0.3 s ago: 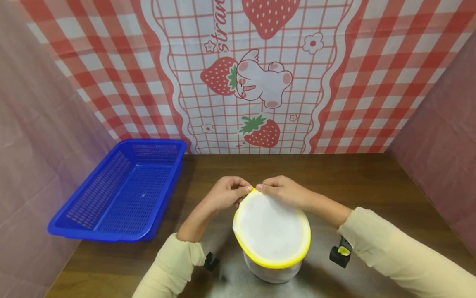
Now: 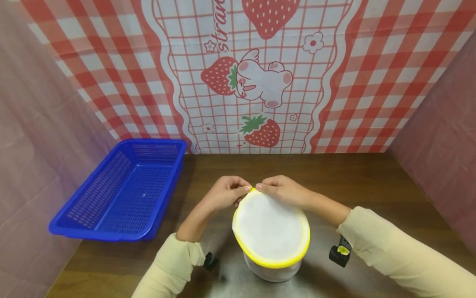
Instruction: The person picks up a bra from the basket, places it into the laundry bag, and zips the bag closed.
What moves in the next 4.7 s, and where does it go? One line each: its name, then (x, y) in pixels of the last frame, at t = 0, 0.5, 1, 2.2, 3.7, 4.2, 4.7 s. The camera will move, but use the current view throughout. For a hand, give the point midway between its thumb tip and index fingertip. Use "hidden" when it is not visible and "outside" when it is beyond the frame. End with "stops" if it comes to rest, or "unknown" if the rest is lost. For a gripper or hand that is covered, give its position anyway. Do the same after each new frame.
white mesh laundry bag with yellow rim: (271, 234) (273, 233) (274, 232) (277, 228) (268, 221) (268, 222) hidden
left hand: (255, 188) (255, 188) (253, 188) (253, 188) (243, 184) (245, 183) unknown
right hand: (262, 191) (265, 191) (265, 190) (271, 184) (289, 184) (291, 185) unknown

